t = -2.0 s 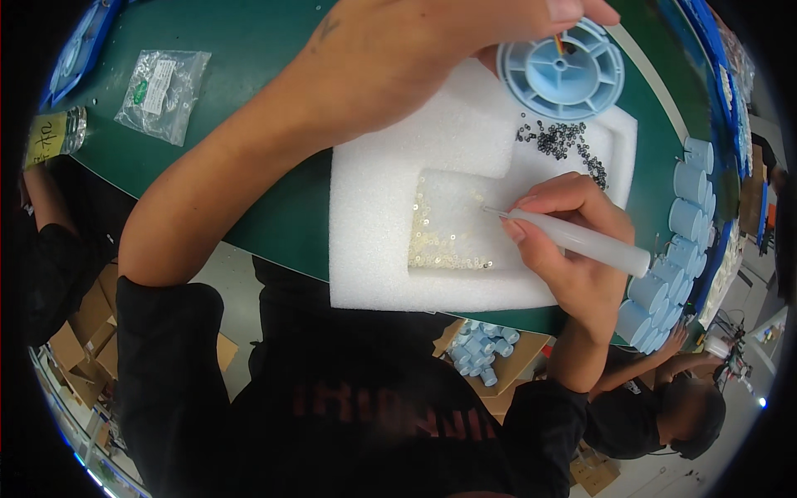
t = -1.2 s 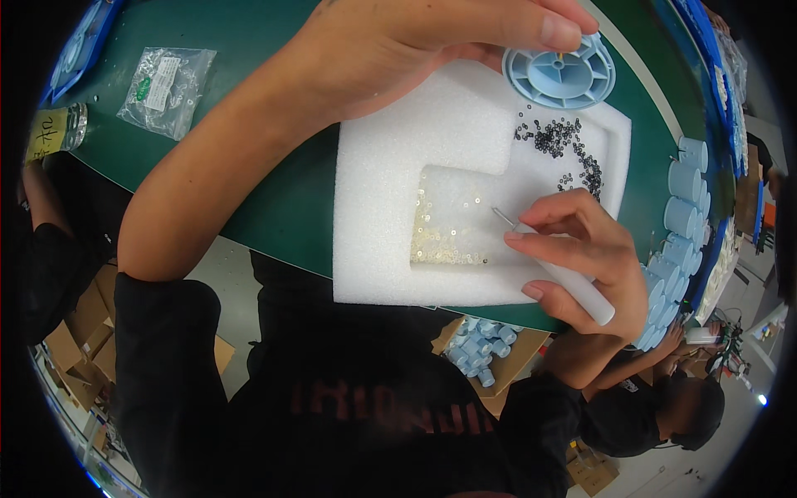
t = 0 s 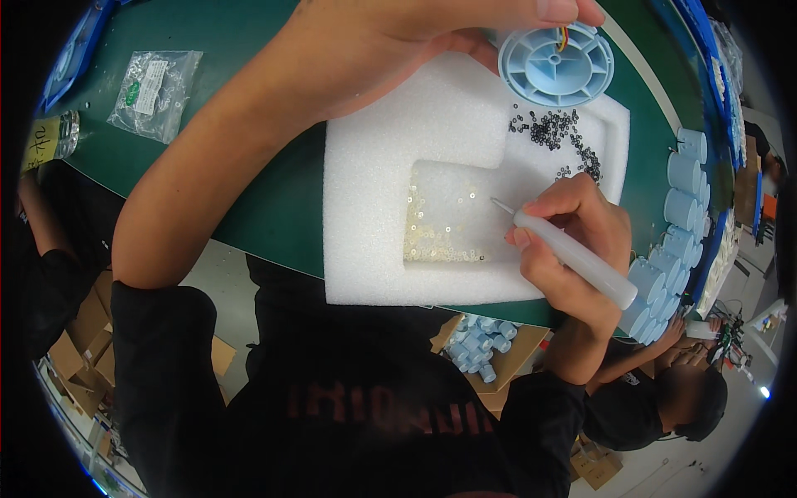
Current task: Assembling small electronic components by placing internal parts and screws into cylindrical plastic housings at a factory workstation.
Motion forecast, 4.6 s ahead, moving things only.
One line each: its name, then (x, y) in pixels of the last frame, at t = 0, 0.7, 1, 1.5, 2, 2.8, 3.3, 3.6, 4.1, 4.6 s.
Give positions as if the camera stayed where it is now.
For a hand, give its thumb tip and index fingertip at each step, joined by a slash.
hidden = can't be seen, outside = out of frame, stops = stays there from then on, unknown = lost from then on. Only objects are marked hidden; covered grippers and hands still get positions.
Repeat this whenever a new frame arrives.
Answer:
white pen-shaped pick tool: (572, 255) (585, 211) (583, 203) (599, 221) (627, 231) (566, 153) (631, 250) (571, 229) (621, 224) (623, 221)
light blue cylindrical housing with wires: (555, 57) (556, 51) (562, 51) (551, 39) (568, 55) (555, 66) (584, 55) (580, 136) hidden hidden
left hand: (560, 12)/(570, 21) (570, 7)/outside outside outside (562, 37)/(537, 14) (537, 96)/(522, 40) (539, 114)/(661, 56) (512, 120)/(666, 117) unknown
right hand: (522, 235)/(538, 219) (537, 184)/(554, 165) (531, 180)/(548, 161) (548, 196)/(576, 167) (601, 225)/(645, 194) (550, 161)/(591, 143) (603, 204)/(647, 168) (553, 195)/(580, 132) (617, 194)/(625, 166) (617, 195)/(623, 160)

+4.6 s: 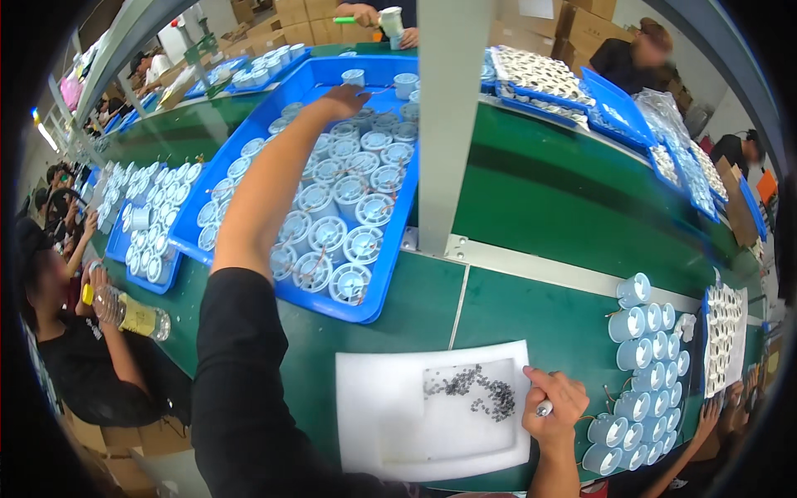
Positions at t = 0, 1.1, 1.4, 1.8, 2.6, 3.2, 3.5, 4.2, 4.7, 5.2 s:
white pen-shaped pick tool: (543, 408) (544, 373) (544, 376) (543, 371) (558, 362) (395, 235) (401, 229) (410, 282) (607, 439) (579, 393)
large blue plastic bin: (318, 187) (272, 131) (282, 154) (303, 179) (287, 190) (307, 178) (312, 165) (326, 160) (293, 179) (293, 179)
light blue cylindrical housing with wires: (603, 459) (603, 459) (603, 459) (603, 459) (603, 459) (603, 459) (603, 459) (603, 459) (601, 446) (492, 407)
left hand: (368, 98)/(361, 95) (248, 154)/(211, 139) (250, 212)/(221, 193) (285, 281)/(266, 261) (284, 269)/(268, 273) (218, 168)/(204, 173) (218, 166)/(208, 178) (232, 144)/(224, 150) (226, 130)/(213, 110) (497, 427)/(525, 367)
right hand: (541, 390)/(529, 370) (537, 361)/(529, 353) (534, 365)/(526, 355) (533, 358)/(523, 348) (545, 351)/(536, 339) (350, 239)/(386, 240) (374, 239)/(394, 232) (393, 284)/(404, 277) (603, 441)/(618, 433) (553, 386)/(545, 374)

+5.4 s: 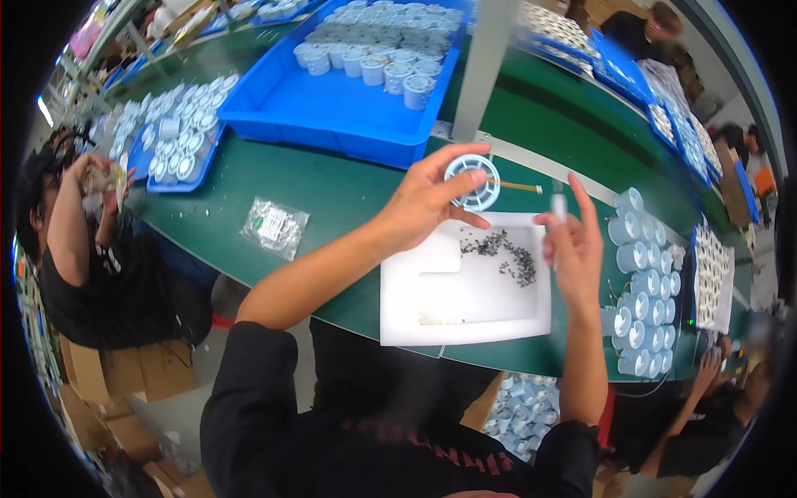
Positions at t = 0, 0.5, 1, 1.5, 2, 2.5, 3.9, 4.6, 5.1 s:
white pen-shaped pick tool: (559, 212) (604, 246) (601, 243) (527, 292) (570, 259) (561, 258) (511, 296) (558, 265) (556, 265)
light blue cylindrical housing with wires: (472, 182) (432, 187) (451, 181) (463, 193) (461, 206) (453, 215) (448, 220) (464, 215) (465, 212)
left hand: (480, 173)/(490, 159) (448, 181)/(447, 163) (455, 212)/(455, 159) (456, 191)/(445, 150) (446, 178)/(454, 162) (449, 185)/(467, 178) (472, 197)/(472, 186) (457, 218)/(460, 210) (459, 213)/(461, 203)
right hand: (555, 215)/(554, 192) (587, 235)/(591, 220) (587, 232)/(586, 215) (490, 306)/(497, 292) (537, 263)/(547, 252) (529, 264)/(538, 256) (478, 299)/(488, 286) (528, 267)/(532, 267) (524, 264)/(530, 267)

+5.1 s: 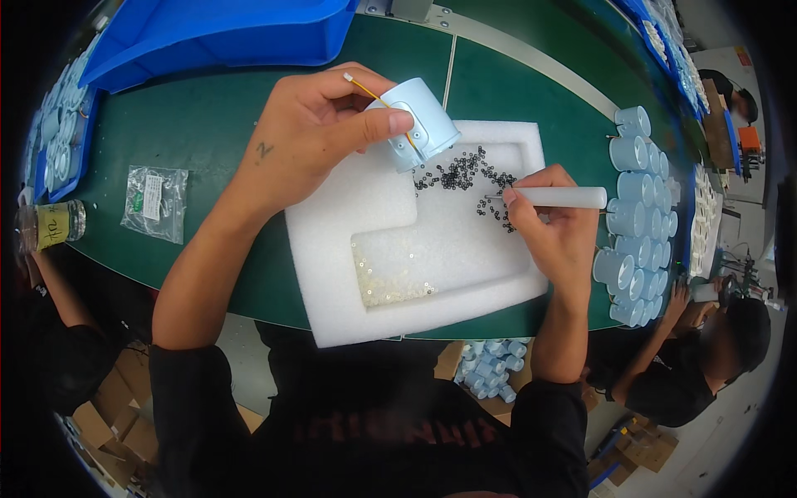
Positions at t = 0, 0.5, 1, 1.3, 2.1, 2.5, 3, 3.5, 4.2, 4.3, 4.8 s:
white pen-shaped pick tool: (554, 197) (547, 181) (517, 215) (494, 203) (499, 178) (474, 199) (529, 223) (568, 216) (611, 193) (629, 176) (624, 99)
light blue cylindrical housing with wires: (416, 122) (424, 112) (415, 115) (416, 121) (472, 128) (443, 157) (429, 125) (189, 18) outside outside outside
light blue cylindrical housing with wires: (633, 122) (633, 122) (633, 122) (633, 122) (633, 122) (633, 122) (633, 122) (633, 122) (633, 122) (633, 122) (611, 144)
left hand: (405, 125)/(407, 107) (396, 127)/(410, 100) (375, 98)/(394, 94) (383, 118)/(395, 103) (445, 136)/(453, 117) (417, 172)/(469, 126) (409, 166)/(425, 78) (207, 12)/outside outside outside (344, 79)/(380, 26)
right hand: (508, 193)/(515, 195) (504, 190)/(512, 182) (492, 212)/(530, 200) (480, 205)/(510, 191) (487, 173)/(486, 159) (477, 188)/(462, 130) (497, 212)/(477, 183) (551, 187)/(548, 164) (603, 173)/(608, 147) (628, 167)/(653, 147) (627, 114)/(633, 108)

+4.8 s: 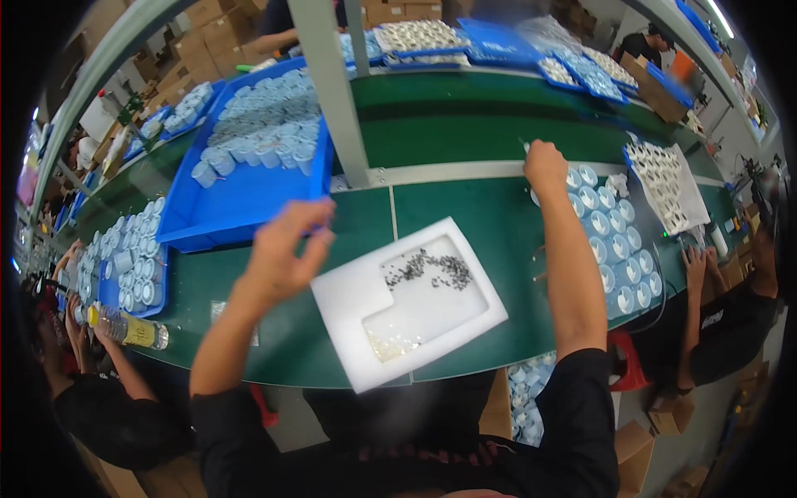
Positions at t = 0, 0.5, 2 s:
white pen-shaped pick tool: (528, 149) (451, 206) (446, 287)
light blue cylindrical housing with wires: (538, 189) (377, 232) (328, 275)
left hand: (325, 238)/(329, 210) (397, 252)/(395, 173) (315, 252)/(326, 242)
right hand: (536, 159)/(539, 150) (425, 201)/(415, 202) (425, 301)/(427, 293)

